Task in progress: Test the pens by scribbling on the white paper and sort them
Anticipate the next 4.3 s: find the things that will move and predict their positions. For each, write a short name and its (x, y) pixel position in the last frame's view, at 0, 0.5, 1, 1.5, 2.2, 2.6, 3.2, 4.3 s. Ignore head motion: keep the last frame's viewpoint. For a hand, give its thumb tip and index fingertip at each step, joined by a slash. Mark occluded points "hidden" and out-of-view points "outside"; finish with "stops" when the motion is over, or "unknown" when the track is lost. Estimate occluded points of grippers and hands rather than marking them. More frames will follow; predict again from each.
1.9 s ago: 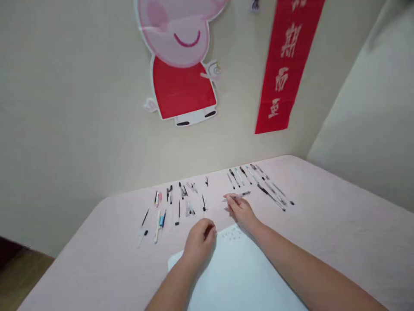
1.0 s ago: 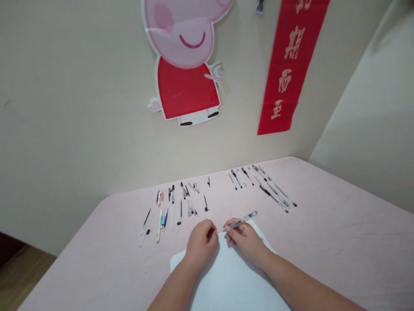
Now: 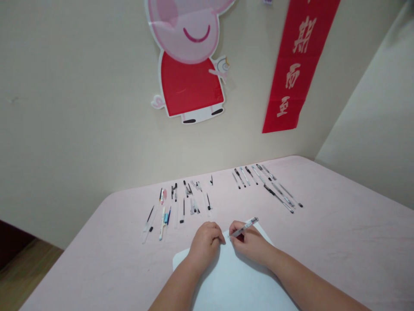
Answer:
gray-capped clear pen: (243, 228) (246, 228) (245, 228) (244, 230) (244, 230) (244, 229) (244, 229) (251, 225)
right hand: (235, 239)/(232, 240) (237, 239)/(234, 240) (237, 240)/(234, 242) (236, 240)/(233, 243) (237, 241)/(234, 243) (238, 242)/(235, 244) (238, 240)/(236, 242) (237, 228)/(235, 228)

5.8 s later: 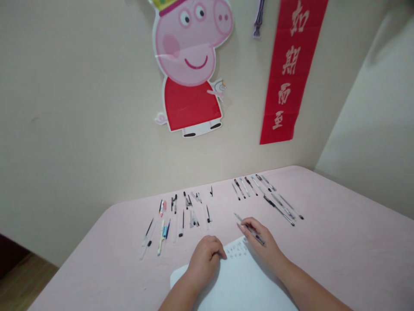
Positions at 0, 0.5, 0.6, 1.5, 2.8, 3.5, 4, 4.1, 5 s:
gray-capped clear pen: (250, 229) (268, 211) (268, 211) (270, 211) (271, 214) stops
clear pen barrel: (204, 219) (204, 219) (204, 219) (204, 219) (204, 219) (204, 219) (203, 219) (204, 220) (202, 229)
left hand: (215, 258)/(227, 262) (215, 257)/(227, 261) (215, 257)/(227, 261) (216, 259)/(228, 262) (215, 259)/(228, 262) (207, 246)/(215, 246) (201, 228)/(203, 228) (200, 227)/(202, 226) (203, 224)/(205, 231)
right hand: (242, 228)/(241, 228) (268, 215)/(259, 203) (272, 215)/(265, 203) (274, 213)/(268, 207) (257, 224)/(256, 227) (217, 224)/(215, 224) (205, 225)/(209, 227) (207, 225)/(210, 227) (206, 235)/(209, 245)

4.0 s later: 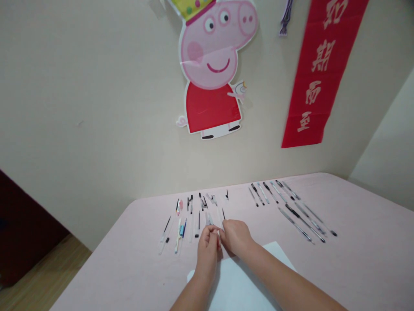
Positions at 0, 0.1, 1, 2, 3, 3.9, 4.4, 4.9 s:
clear pen barrel: (219, 222) (220, 223) (219, 232) (215, 230) (200, 235) (206, 228) (216, 230) (208, 228)
black ink refill: (224, 214) (224, 214) (224, 214) hidden (230, 230) (229, 231) (221, 231) hidden
left hand: (218, 230)/(219, 231) (217, 229)/(218, 229) (221, 227)/(222, 235) (222, 226)/(221, 233) (207, 224)/(207, 228) (216, 225)/(214, 229) (228, 232)/(226, 231) (217, 228)/(216, 226)
right hand: (221, 228)/(225, 231) (223, 228)/(226, 231) (223, 238)/(226, 250) unknown

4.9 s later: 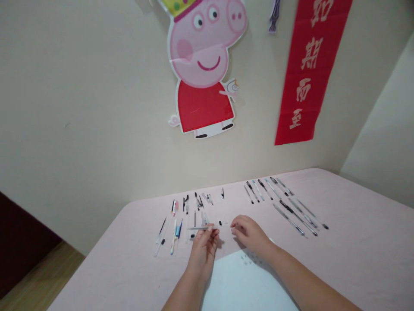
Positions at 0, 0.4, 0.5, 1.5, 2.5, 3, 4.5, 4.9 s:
small black pen end cap: (221, 223) (221, 223) (220, 223) (231, 228) (229, 230) stops
left hand: (212, 227)/(211, 226) (210, 228)/(210, 227) (209, 227)/(210, 227) (212, 225)/(212, 230) (214, 226)/(212, 229) (215, 226)/(213, 227) (219, 229)/(216, 227) (220, 229)/(217, 228)
right hand: (232, 230)/(230, 230) (230, 235)/(218, 225) (227, 237)/(217, 225) (233, 231)/(227, 230) (228, 231)/(229, 232) (228, 233)/(223, 227) (226, 232)/(226, 233) (226, 231)/(227, 234)

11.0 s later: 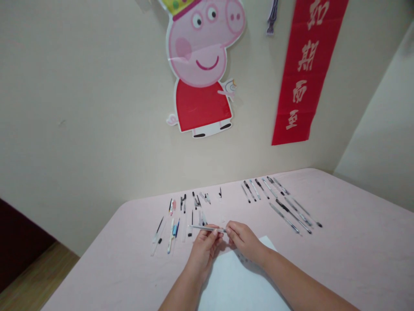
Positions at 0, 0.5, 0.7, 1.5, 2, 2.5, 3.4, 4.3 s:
clear pen barrel: (209, 229) (209, 228) (209, 229) (228, 236) (244, 227) (255, 220) (264, 255) (265, 255)
small black pen end cap: (225, 231) (225, 231) (225, 231) (231, 259) (254, 234) (271, 215) (276, 246) (278, 245)
left hand: (219, 230)/(217, 228) (219, 229)/(217, 229) (219, 230)/(217, 229) (233, 243)/(234, 241) (232, 243)/(234, 251) (232, 250)/(237, 253) (232, 263)/(246, 270) (232, 264)/(246, 270)
right hand: (226, 228)/(230, 239) (225, 229)/(230, 241) (225, 228)/(230, 241) (234, 236)/(217, 220) (232, 222)/(228, 219) (234, 219)/(237, 225) (254, 267)/(252, 271) (254, 266)/(252, 270)

